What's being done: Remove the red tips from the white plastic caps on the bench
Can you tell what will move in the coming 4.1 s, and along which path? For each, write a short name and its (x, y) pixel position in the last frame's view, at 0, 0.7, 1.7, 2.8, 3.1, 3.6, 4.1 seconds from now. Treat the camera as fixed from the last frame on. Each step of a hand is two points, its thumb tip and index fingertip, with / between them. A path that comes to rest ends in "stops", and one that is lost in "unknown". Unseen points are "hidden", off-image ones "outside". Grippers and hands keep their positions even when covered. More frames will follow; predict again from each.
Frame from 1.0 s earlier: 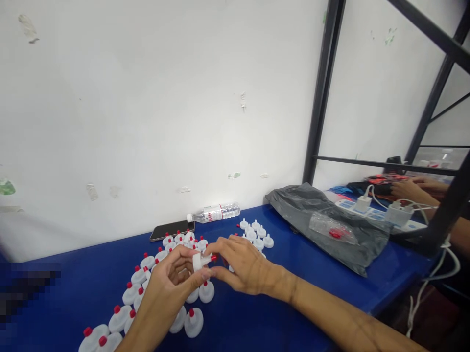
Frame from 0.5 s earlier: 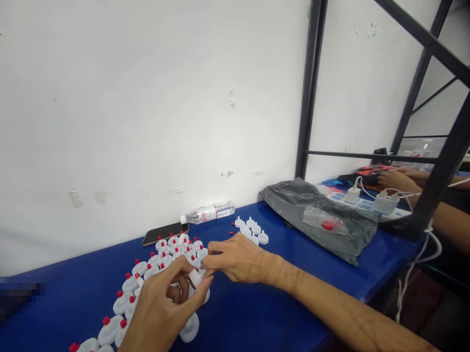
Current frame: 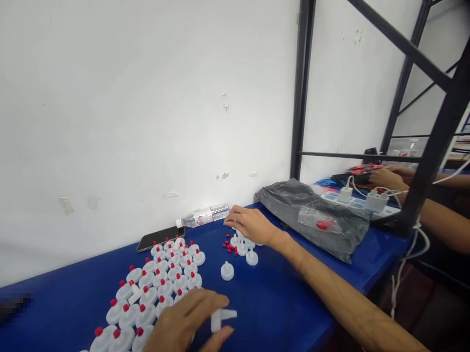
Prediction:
white plastic cap: (220, 319) (224, 318) (229, 313) stops
white plastic cap: hidden hidden (185, 276) (191, 276) (191, 264) (195, 263) (195, 263)
white plastic cap: (199, 257) (199, 257) (199, 257) (199, 257) (199, 257) (199, 257) (185, 245)
left hand: (224, 321)/(225, 301) (230, 326)/(230, 306) (189, 272)/(188, 267) (196, 279)/(195, 252) (193, 275)/(187, 248) (180, 274)/(180, 261) (184, 267)/(175, 239)
right hand: (228, 221)/(227, 222) (222, 231)/(223, 232) (180, 264)/(201, 270) (207, 231)/(222, 240) (191, 258)/(202, 264) (192, 239)/(204, 241) (189, 234)/(201, 243)

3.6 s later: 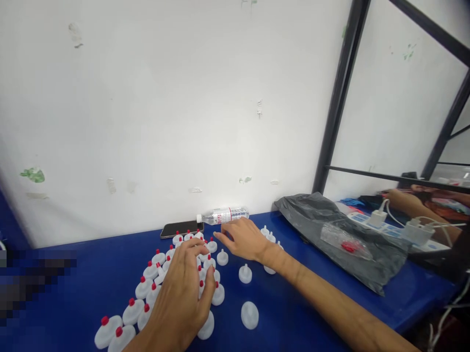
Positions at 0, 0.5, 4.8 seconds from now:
left hand: (207, 265)/(208, 253) (210, 259)/(204, 231) (205, 270)/(216, 270)
right hand: (215, 235)/(224, 239) (214, 229)/(225, 240) (215, 260)/(232, 263)

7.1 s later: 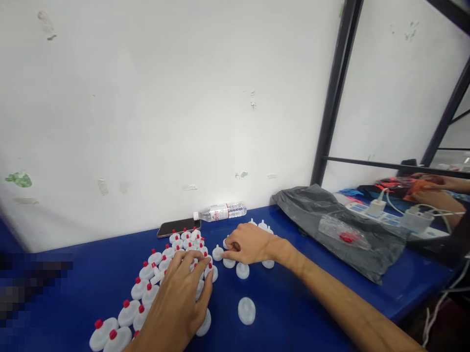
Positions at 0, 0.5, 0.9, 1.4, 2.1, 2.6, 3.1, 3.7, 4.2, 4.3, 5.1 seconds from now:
white plastic cap: (212, 273) (212, 273) (212, 276) (203, 267) (206, 268) (211, 275) (211, 273) (211, 271) (208, 266) (207, 265) (235, 257)
left hand: (207, 271)/(214, 266) (204, 274)/(216, 266) (202, 267)/(207, 248) (204, 266)/(209, 259) (218, 266)/(208, 282) (214, 273)/(215, 262) (216, 272)/(216, 256) (216, 272)/(214, 254) (214, 270)/(210, 254) (212, 269)/(208, 255) (192, 261)/(203, 252)
right hand: (224, 255)/(242, 254) (210, 275)/(215, 266) (210, 274)/(214, 266) (209, 265)/(219, 265) (206, 259)/(221, 269) (247, 221)/(248, 226) (248, 227)/(247, 228) (253, 232)/(249, 233) (225, 230)/(239, 237) (214, 249)/(230, 254) (221, 240)/(237, 247)

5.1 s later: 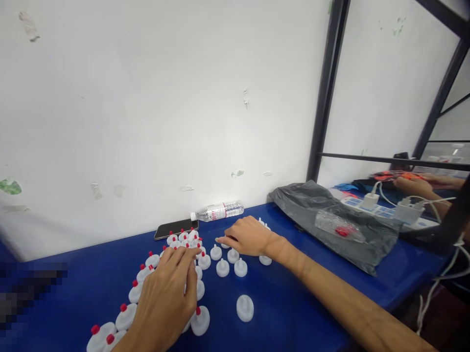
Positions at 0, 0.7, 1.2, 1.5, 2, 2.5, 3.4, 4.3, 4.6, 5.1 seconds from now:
white plastic cap: (204, 261) (197, 257) (199, 270) (195, 265) (199, 272) (211, 272) (222, 292) stops
left hand: (189, 262)/(200, 252) (202, 261)/(199, 240) (204, 263)/(199, 267) (204, 257)/(198, 276) (192, 259)/(192, 279) (215, 272)/(219, 268) (213, 276)/(223, 272) (193, 252)/(195, 245) (194, 252)/(190, 269) (188, 254)/(189, 249)
right hand: (219, 239)/(234, 245) (202, 254)/(201, 254) (209, 250)/(205, 255) (209, 243)/(205, 250) (221, 227)/(215, 233) (245, 218)/(240, 215) (225, 228)/(226, 228) (195, 243)/(203, 252) (201, 230)/(207, 240) (239, 230)/(236, 233)

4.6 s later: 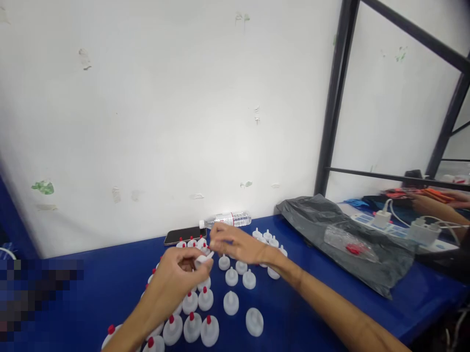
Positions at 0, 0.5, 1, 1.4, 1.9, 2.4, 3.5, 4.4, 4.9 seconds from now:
white plastic cap: (203, 260) (201, 257) (200, 253) (210, 239) hidden hidden hidden hidden hidden
left hand: (207, 259)/(202, 276) (200, 261)/(201, 256) (200, 257)/(204, 238) (200, 254)/(201, 235) (188, 249)/(197, 238) stops
right hand: (214, 238)/(219, 248) (247, 241)/(244, 243) (217, 237)/(221, 243) (215, 238)/(219, 239) (214, 247)/(214, 247) (204, 247)/(211, 255) (206, 249)/(206, 254) (208, 248)/(205, 248) (207, 248)/(203, 249)

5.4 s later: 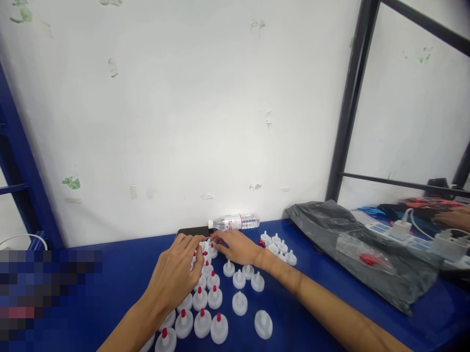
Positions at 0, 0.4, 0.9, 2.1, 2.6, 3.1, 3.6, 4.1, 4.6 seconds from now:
white plastic cap: (213, 251) (214, 245) hidden (230, 253) stops
white plastic cap: hidden (204, 248) (208, 252) (211, 255) (211, 257) (237, 258) (238, 261) stops
left hand: (200, 246)/(206, 241) (202, 248)/(207, 239) (205, 256)/(212, 244) (212, 257)/(217, 246) (213, 258)/(215, 239) (204, 251)/(212, 239) (196, 245)/(201, 239) (194, 244)/(201, 240) (181, 237)/(188, 234)
right hand: (214, 247)/(210, 242) (216, 240)/(214, 243) (213, 254)/(218, 252) (262, 239)/(256, 242) (217, 255)/(222, 257) (235, 248)/(249, 259) (235, 252)/(246, 258) (237, 253)/(245, 258) (226, 243)/(227, 243)

